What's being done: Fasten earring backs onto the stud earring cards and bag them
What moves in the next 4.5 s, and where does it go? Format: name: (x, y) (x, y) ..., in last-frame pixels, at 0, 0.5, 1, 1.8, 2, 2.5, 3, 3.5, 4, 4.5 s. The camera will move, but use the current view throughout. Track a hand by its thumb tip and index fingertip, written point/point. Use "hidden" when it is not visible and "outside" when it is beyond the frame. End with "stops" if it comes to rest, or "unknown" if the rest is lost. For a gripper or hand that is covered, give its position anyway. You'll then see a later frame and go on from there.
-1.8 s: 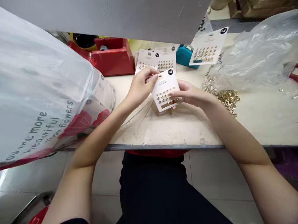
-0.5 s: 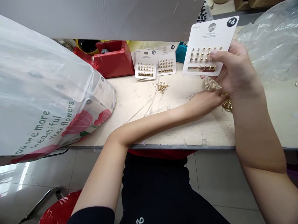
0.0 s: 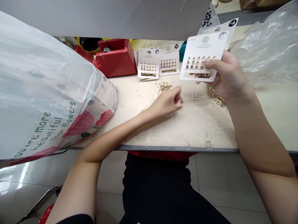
white stud earring card: (203, 57) (181, 75) (174, 77) (172, 74) (172, 71) (137, 60) (137, 60) (148, 67) (152, 69) (142, 89)
small gold hoop earring: (182, 100) (164, 99) (160, 90) (159, 92) (158, 89) (142, 77) (141, 79) hidden hidden hidden
small gold hoop earring: (182, 101) (164, 101) (162, 102) (162, 102) (162, 102) (162, 102) (162, 102) (162, 102) (162, 102) hidden
left hand: (177, 103)/(177, 102) (161, 100)/(162, 100) (155, 90)/(158, 89) (159, 89)/(155, 91) (158, 85)/(155, 88) (148, 82)/(144, 78) (148, 82)/(144, 77) (158, 96)/(155, 89) (159, 99)/(157, 92) (159, 91)/(159, 90)
right hand: (199, 64)/(200, 51) (180, 78)/(179, 71) (170, 87)/(171, 75) (167, 97)/(169, 75) (178, 87)/(170, 69) (169, 91)/(167, 92) (165, 92)/(165, 94) (154, 84)/(158, 87) (156, 88)/(158, 91) (160, 90)/(158, 95)

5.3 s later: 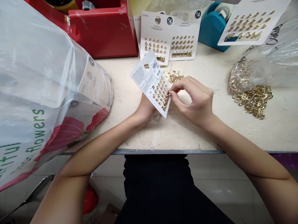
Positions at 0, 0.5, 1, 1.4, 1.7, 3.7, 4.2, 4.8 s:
white stud earring card: (153, 84) (158, 83) (159, 95) (161, 105) (154, 94) hidden (162, 99) (166, 106)
right hand: (175, 89)/(170, 94) (176, 89)/(171, 93) (177, 89)/(172, 95) (214, 68)/(207, 69) (214, 85)/(210, 88) (180, 92)/(181, 93) (179, 91)/(181, 93) (184, 94)/(176, 100)

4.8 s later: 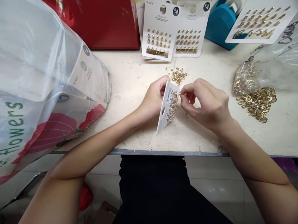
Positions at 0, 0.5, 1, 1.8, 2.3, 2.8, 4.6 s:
white stud earring card: (169, 105) (165, 102) (168, 104) (163, 82) hidden hidden (213, 61)
left hand: (201, 96)/(168, 95) (184, 90)/(162, 93) (203, 94)/(169, 95) (172, 70)/(167, 82) (176, 98)/(177, 95) (171, 97)/(174, 99) (177, 80)/(174, 83)
right hand: (188, 92)/(179, 98) (184, 92)/(182, 94) (181, 96)/(192, 91) (169, 114)/(182, 83) unknown

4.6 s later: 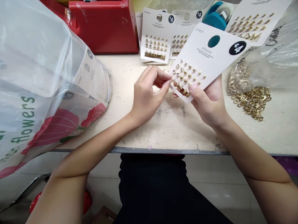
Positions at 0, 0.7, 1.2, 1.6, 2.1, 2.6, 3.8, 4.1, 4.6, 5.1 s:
white stud earring card: (204, 62) (194, 60) (162, 78) (146, 65) (149, 70) (151, 73) (161, 90) (162, 92) (166, 91) (176, 92)
small gold hoop earring: (173, 81) (171, 82) hidden hidden hidden hidden hidden hidden hidden (173, 88)
left hand: (172, 80)/(169, 82) (175, 80)/(169, 77) (175, 77)/(170, 71) (162, 70)/(161, 62) (162, 76)/(163, 66) (167, 76)/(166, 67) (176, 84)/(177, 81) (179, 92)/(177, 87) (176, 85)/(170, 92) (177, 89)/(172, 89)
right hand: (190, 87)/(198, 52) (181, 95)/(185, 69) (193, 95)/(182, 65) (191, 76)/(190, 80) (180, 87)/(180, 89) (178, 83)/(177, 86) (185, 88)/(188, 88) (180, 91)/(184, 91) (178, 90)/(181, 89) (175, 88)/(180, 87)

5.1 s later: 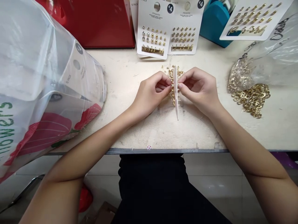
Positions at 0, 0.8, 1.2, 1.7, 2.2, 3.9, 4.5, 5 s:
white stud earring card: (176, 91) (186, 89) (188, 89) (186, 89) (166, 94) (161, 87) stops
left hand: (177, 87)/(171, 87) (176, 91)/(168, 93) (172, 92)/(167, 95) (179, 89)/(170, 89) (179, 83)/(161, 90) (190, 74)/(173, 89) (190, 81)/(170, 90) unknown
right hand: (175, 86)/(179, 85) (173, 92)/(179, 88) (173, 96)/(179, 90) (179, 91)/(180, 89) (179, 87)/(175, 91) (185, 86)/(178, 94) (180, 88)/(174, 90) (183, 88)/(176, 94)

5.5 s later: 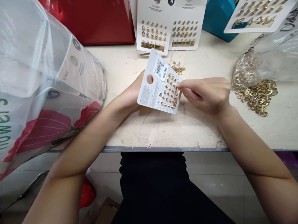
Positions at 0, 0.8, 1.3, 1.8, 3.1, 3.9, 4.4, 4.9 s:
white stud earring card: (160, 84) (164, 94) (165, 95) (166, 95) (170, 91) (168, 90) (168, 91) (166, 92)
left hand: (181, 70)/(167, 89) (178, 85)/(163, 89) (174, 87)/(161, 90) (180, 87)/(161, 90) (195, 83)/(171, 90) (193, 88)/(167, 91) (193, 82)/(167, 89) (190, 75)/(178, 88)
right hand: (180, 85)/(176, 90) (182, 88)/(178, 90) (252, 61)/(257, 56) (213, 93)/(209, 98) (179, 89)/(184, 89) (180, 87)/(185, 88) (179, 89)/(183, 90) (181, 89)/(181, 91)

